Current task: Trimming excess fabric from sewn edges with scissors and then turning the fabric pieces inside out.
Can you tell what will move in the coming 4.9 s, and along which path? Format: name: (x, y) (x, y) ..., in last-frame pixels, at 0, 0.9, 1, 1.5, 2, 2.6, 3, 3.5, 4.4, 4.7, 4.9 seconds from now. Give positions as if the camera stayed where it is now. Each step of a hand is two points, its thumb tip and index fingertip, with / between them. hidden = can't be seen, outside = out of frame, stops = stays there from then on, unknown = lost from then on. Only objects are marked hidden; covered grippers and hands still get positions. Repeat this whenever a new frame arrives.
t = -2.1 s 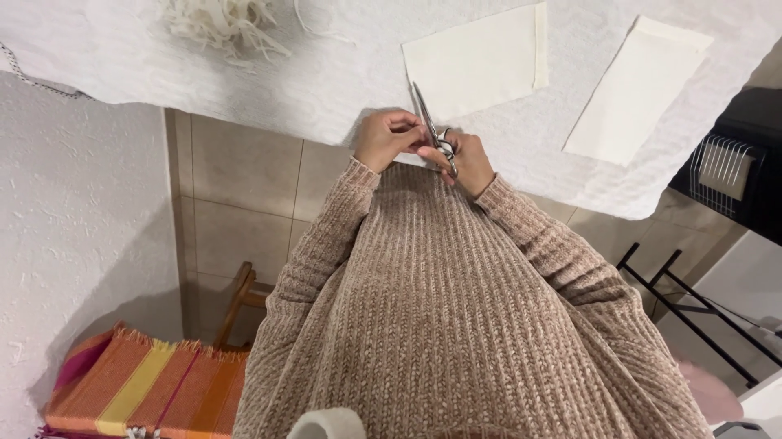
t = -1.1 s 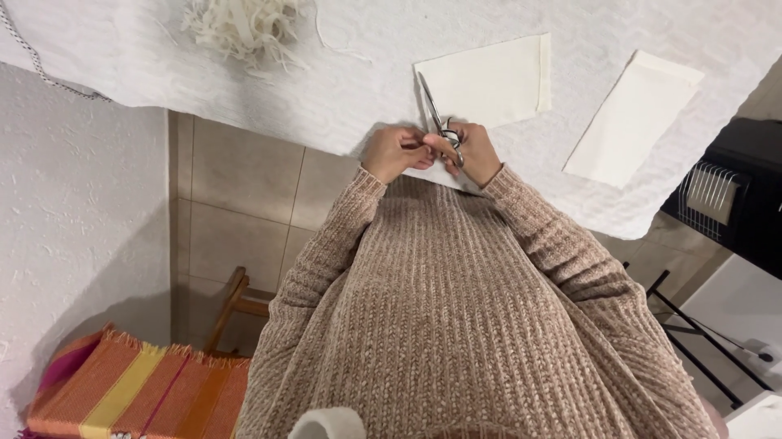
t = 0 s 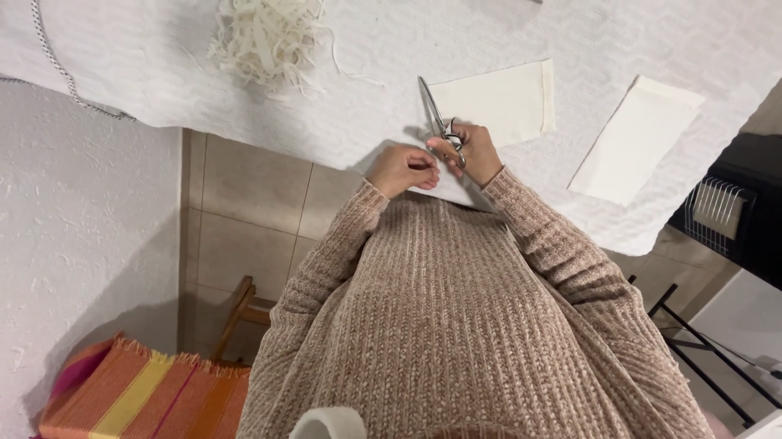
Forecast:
metal scissors: (441, 124) (675, 14) (675, 14) (675, 14) (675, 14) (675, 14) (675, 14) (675, 14) (675, 14) (581, 33) (585, 32)
cream sewn fabric pouch: (492, 105) (506, 90) (505, 93) outside outside stops
cream sewn fabric pouch: (637, 140) (637, 140) (637, 140) (637, 140) (637, 140) (596, 134) (614, 149) (599, 182) (469, 106) (476, 103) (481, 110)
left hand: (431, 169)/(433, 162) (450, 101)/(440, 66) (449, 100)/(439, 82) outside outside (589, 140)/(635, 61) (646, 124)/(638, 114) (572, 167)/(568, 158) (436, 158)/(436, 155) (437, 146)/(440, 150) (448, 118)/(446, 124)
right hand: (425, 138)/(443, 149) (539, 69)/(569, 47) (523, 83)/(554, 63) outside (708, 42)/(739, 31) (619, 128)/(636, 126) (621, 187)/(637, 187) (671, 185)/(666, 181) (488, 22)/(490, 12) (558, 33)/(593, 14) (576, 43)/(590, 21)

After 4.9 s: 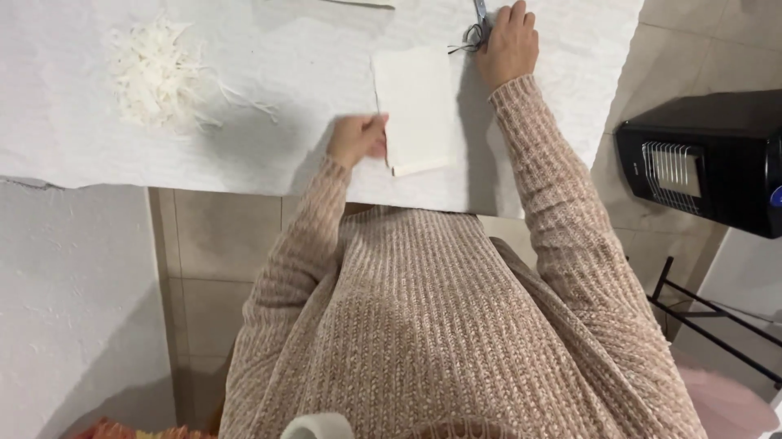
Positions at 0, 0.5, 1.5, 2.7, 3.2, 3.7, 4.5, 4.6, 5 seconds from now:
metal scissors: (483, 22) (511, 49) (415, 184) (408, 159) (408, 147) (405, 132) (404, 114) (403, 116) (403, 108)
cream sewn fabric pouch: (415, 111) (431, 122) (421, 104) (427, 105) (430, 103) stops
left hand: (385, 123)/(388, 130) (396, 118)/(400, 116) (390, 148)/(388, 147) (396, 151)/(396, 150) (394, 153)/(396, 151) (395, 157)/(396, 154) (397, 161)/(395, 158) stops
right hand: (496, 40)/(502, 17) (525, 54)/(526, 48) (399, 207)/(405, 212) (391, 189)/(408, 197) (395, 176)/(408, 186) (389, 163)/(403, 174) (393, 146)/(404, 160) (393, 147)/(404, 160) (393, 140)/(404, 151)

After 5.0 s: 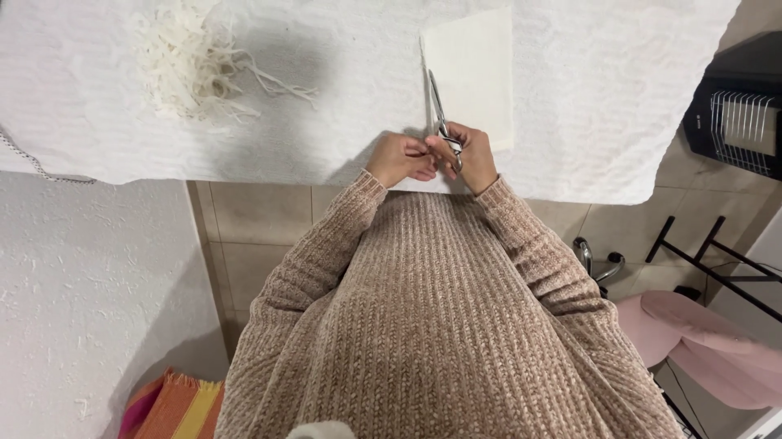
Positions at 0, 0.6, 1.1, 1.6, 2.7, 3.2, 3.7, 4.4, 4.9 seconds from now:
metal scissors: (442, 123) (441, 104) (441, 91) (440, 86) (543, 156) (607, 59) (467, 176) (467, 166) (463, 164)
cream sewn fabric pouch: (470, 80) (472, 82) (475, 84) (477, 85) (491, 111) (507, 100) (502, 84) (515, 86) (518, 86)
left hand: (429, 156)/(426, 149) (430, 162)/(430, 155) (431, 166)/(433, 161) (434, 167)/(436, 161) (466, 66)/(462, 44) (443, 128)/(441, 114) (442, 129)/(442, 126) (453, 135)/(452, 133) (451, 133)/(450, 131)
right hand: (426, 137)/(438, 147) (425, 118)/(438, 132) (425, 105)/(436, 121) (425, 98)/(437, 114) (527, 153)/(538, 150) (593, 60)/(607, 44) (459, 199)/(456, 190) (450, 179)/(454, 187) (444, 177)/(453, 185)

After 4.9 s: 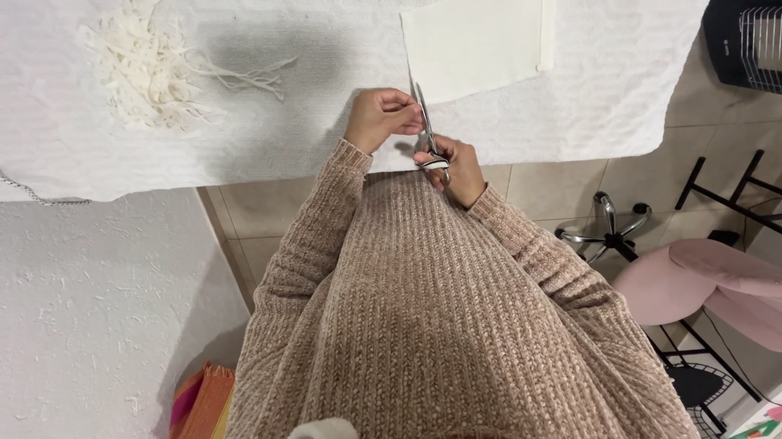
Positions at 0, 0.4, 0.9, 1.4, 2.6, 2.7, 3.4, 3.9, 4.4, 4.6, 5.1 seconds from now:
metal scissors: (430, 138) (430, 134) (432, 134) (432, 130) (433, 108) (433, 107) (434, 91) (435, 83) outside outside outside
cream sewn fabric pouch: (479, 45) (478, 46) (481, 42) (483, 41) (487, 42) (489, 44) (492, 45) (497, 49) (500, 50) (500, 50) (506, 45)
left hand: (415, 107)/(415, 104) (414, 111)/(415, 107) (414, 111)/(415, 107) (411, 95)/(408, 90) (416, 93)/(420, 89) (417, 94)/(421, 90) (419, 98)/(420, 92) (420, 102)/(422, 96) (307, 91)/(303, 83) (229, 83)/(208, 68) (420, 58)/(427, 40)
right hand: (412, 155)/(423, 161) (414, 149)/(424, 158) (415, 146)/(426, 157) (413, 143)/(424, 151) (414, 121)/(428, 133) (415, 121)/(429, 132) (419, 105)/(430, 117) (417, 99)/(431, 109) (563, 1)/outside outside (577, 27)/(592, 29)

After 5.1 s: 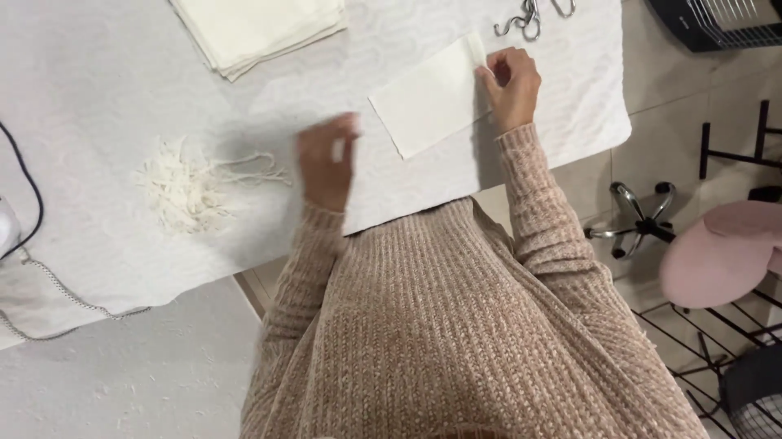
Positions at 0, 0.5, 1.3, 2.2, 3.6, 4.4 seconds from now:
cream sewn fabric pouch: (433, 96) (430, 118) (467, 131) (461, 137) (495, 128) (494, 142)
left hand: (352, 125)/(352, 112) (438, 109)/(436, 97) (465, 110)/(462, 111) (471, 120)/(451, 132) (496, 162)/(497, 128) (516, 185)/(516, 164)
right hand: (477, 70)/(487, 68) (445, 127)/(462, 112) (498, 159)/(492, 152) (491, 145)/(488, 146) (528, 111)/(524, 90) (520, 130)/(508, 120)

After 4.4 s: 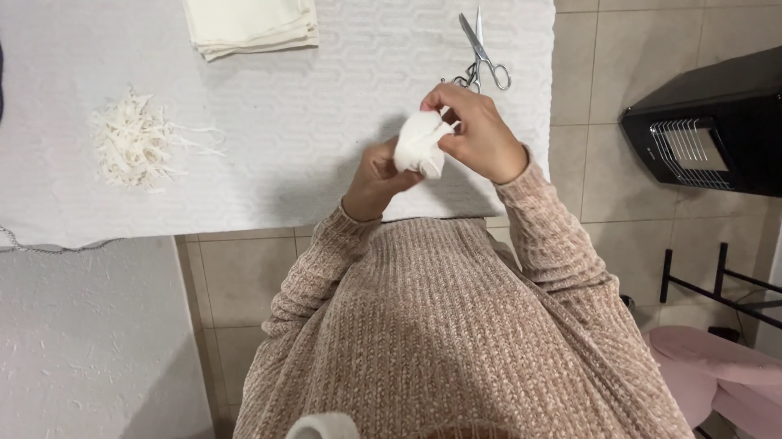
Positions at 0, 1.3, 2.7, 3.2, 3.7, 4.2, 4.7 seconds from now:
cream sewn fabric pouch: (422, 144) (434, 113) (411, 152) (419, 148) (421, 137) (419, 123) (422, 114)
left hand: (421, 177)/(425, 156) (408, 103)/(414, 91) (407, 108)/(404, 121) (419, 93)/(408, 104) (405, 109)/(393, 134) (380, 98)/(375, 123) (364, 88)/(357, 117)
right hand: (439, 128)/(427, 113) (450, 108)/(430, 95) (430, 149)/(413, 140) (413, 193)/(389, 149) (408, 144)/(399, 119) (408, 146)/(403, 120) (440, 146)/(423, 93)

